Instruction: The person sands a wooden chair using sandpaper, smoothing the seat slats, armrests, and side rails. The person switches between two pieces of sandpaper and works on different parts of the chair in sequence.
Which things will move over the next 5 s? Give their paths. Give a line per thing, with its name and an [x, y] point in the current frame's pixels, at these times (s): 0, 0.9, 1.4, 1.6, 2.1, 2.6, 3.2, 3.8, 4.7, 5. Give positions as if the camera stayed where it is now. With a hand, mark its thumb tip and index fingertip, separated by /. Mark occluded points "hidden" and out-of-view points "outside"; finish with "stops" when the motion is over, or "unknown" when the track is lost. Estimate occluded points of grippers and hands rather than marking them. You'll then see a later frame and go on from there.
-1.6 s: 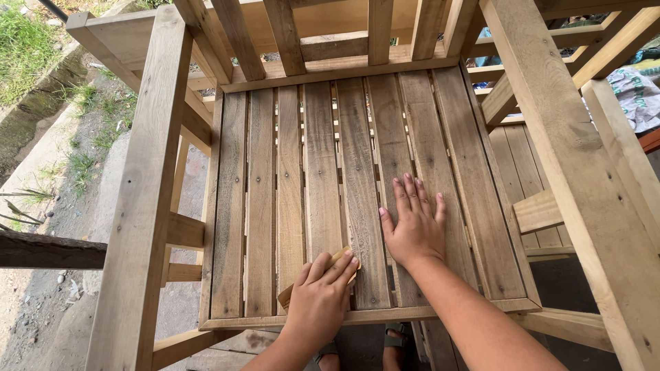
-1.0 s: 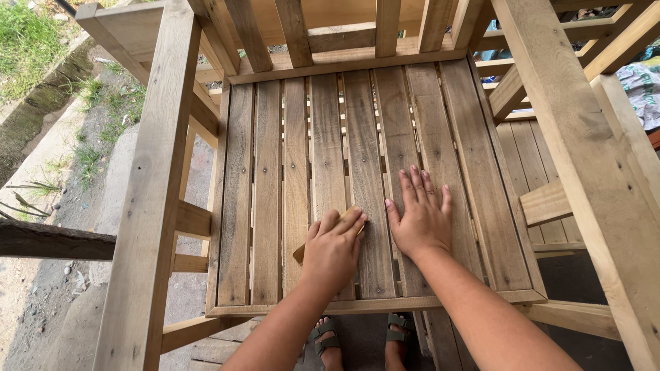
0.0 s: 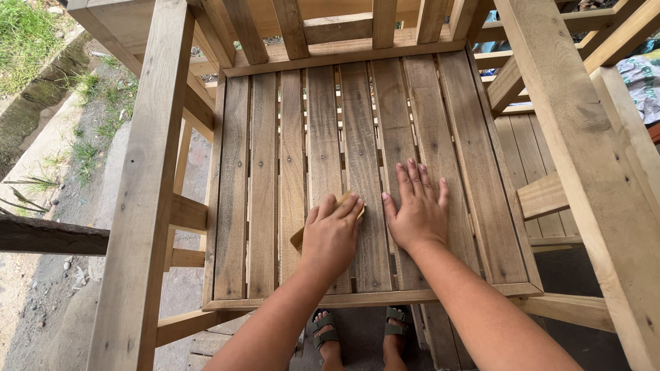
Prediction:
folded tan sandpaper: [327, 222] [325, 207] [331, 247] [327, 190] [339, 233] [338, 203] [342, 184] [339, 165] [339, 237] [342, 180]
left hand: [358, 224]/[361, 204] [356, 204]/[358, 188] [366, 243]/[369, 225] [355, 180]/[356, 166] [373, 223]/[372, 208] [366, 195]/[372, 176] [366, 184]/[376, 165] [364, 159]/[372, 143] [372, 239]/[379, 221] [378, 179]/[378, 163]
right hand: [387, 195]/[401, 165] [389, 195]/[402, 166] [394, 194]/[402, 166] [395, 195]/[403, 167] [394, 174]/[396, 147] [395, 167]/[400, 138] [393, 167]/[399, 140] [393, 168]/[399, 139] [408, 191]/[411, 161] [422, 222]/[424, 190]

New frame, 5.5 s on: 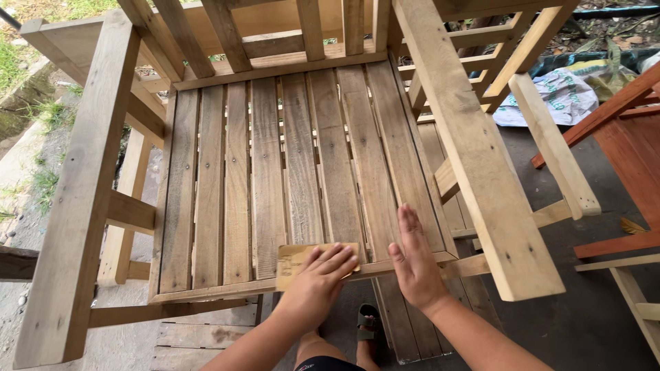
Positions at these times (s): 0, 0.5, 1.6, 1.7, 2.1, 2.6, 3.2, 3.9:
folded tan sandpaper: [312, 264] [382, 237] [369, 257] [365, 260] [387, 251] [395, 242] [402, 212] [254, 281]
left hand: [341, 281]/[355, 257] [413, 269]/[428, 256] [407, 286]/[427, 266] [408, 287]/[425, 262] [423, 282]/[442, 262] [424, 272]/[444, 258] [439, 229]/[449, 212] [277, 312]/[299, 291]
right hand: [395, 246]/[403, 209] [422, 235]/[442, 207] [409, 264]/[434, 222] [399, 279]/[427, 233] [403, 294]/[433, 247] [426, 270]/[450, 230] [441, 307]/[452, 291] [393, 287]/[400, 277]

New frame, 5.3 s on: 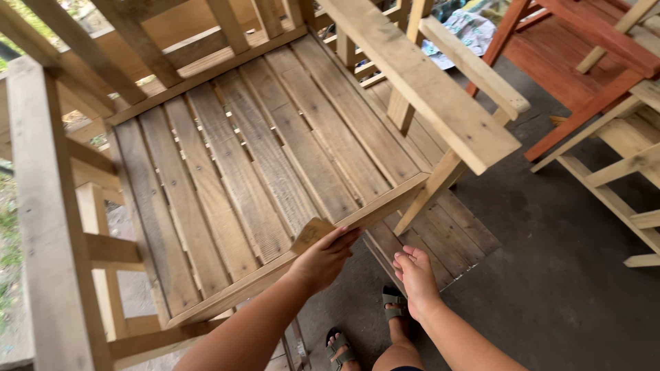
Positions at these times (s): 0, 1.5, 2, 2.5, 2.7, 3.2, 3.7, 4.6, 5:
folded tan sandpaper: [318, 236] [513, 120] [465, 115] [411, 64] [461, 110] [395, 44] [397, 55] [407, 35] [349, 1]
left hand: [339, 267]/[345, 247] [360, 166]/[361, 171] [358, 141]/[352, 141] [339, 159]/[329, 145] [339, 158]/[329, 145] [339, 157]/[328, 144] [341, 151]/[331, 138] [435, 32]/outside outside
right hand: [398, 252]/[402, 245] [483, 135]/[548, 67] [423, 117]/[416, 78] [384, 69]/[374, 33] [425, 114]/[415, 75] [367, 53]/[357, 18] [371, 58]/[367, 18] outside/[413, 9] [417, 18]/[405, 36]

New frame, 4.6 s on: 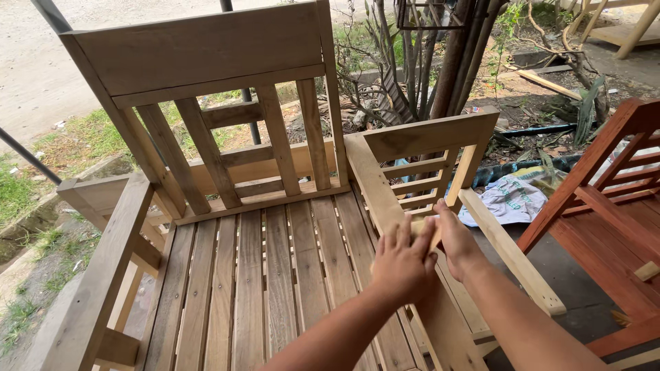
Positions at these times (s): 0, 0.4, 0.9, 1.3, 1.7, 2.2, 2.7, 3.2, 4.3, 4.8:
folded tan sandpaper: [410, 243] [376, 193] [399, 230] [362, 155] [394, 223] [395, 227] [387, 211] [382, 204] [449, 338] [455, 362]
left hand: [435, 250]/[431, 212] [397, 187]/[395, 171] [415, 244]/[422, 226] [376, 150]/[378, 141] [401, 234]/[409, 221] [399, 239]/[409, 226] [396, 223]/[403, 213] [395, 214]/[399, 201] outside/[492, 351] outside
right hand: [444, 204]/[432, 208] [431, 220]/[423, 224] [445, 209]/[439, 214] [438, 210]/[437, 206] [445, 209]/[443, 206] [453, 211]/[449, 208] [452, 209]/[448, 206] [453, 212]/[432, 214] [531, 318]/[461, 314] [543, 330]/[455, 326]

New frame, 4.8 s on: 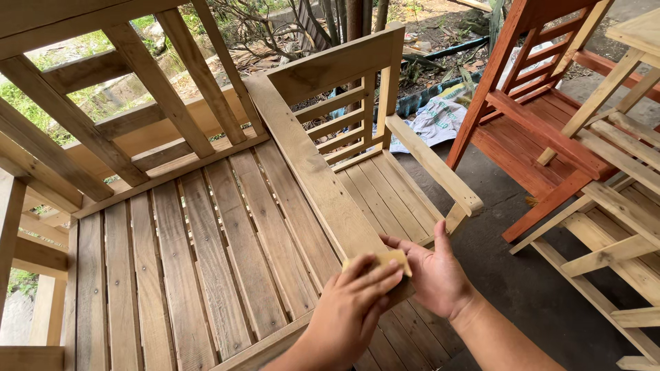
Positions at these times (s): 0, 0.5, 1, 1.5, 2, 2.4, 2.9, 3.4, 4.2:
folded tan sandpaper: [376, 268] [375, 274] [371, 289] [375, 301] [385, 290] [375, 294] [368, 303] [380, 291] [369, 240]
left hand: [378, 302]/[394, 276] [380, 299]/[401, 275] [388, 326]/[411, 301] [391, 333]/[412, 307] [397, 334]/[407, 306] [386, 336]/[402, 304] [388, 337]/[414, 316] [389, 328]/[415, 310] [373, 266]/[390, 243]
right hand: [446, 220]/[378, 238] [446, 218]/[378, 238] [448, 216]/[376, 240] [453, 210]/[375, 236] [451, 213]/[378, 237] [451, 212]/[376, 236] [451, 210]/[375, 237] [449, 210]/[379, 237] [433, 188]/[371, 214]

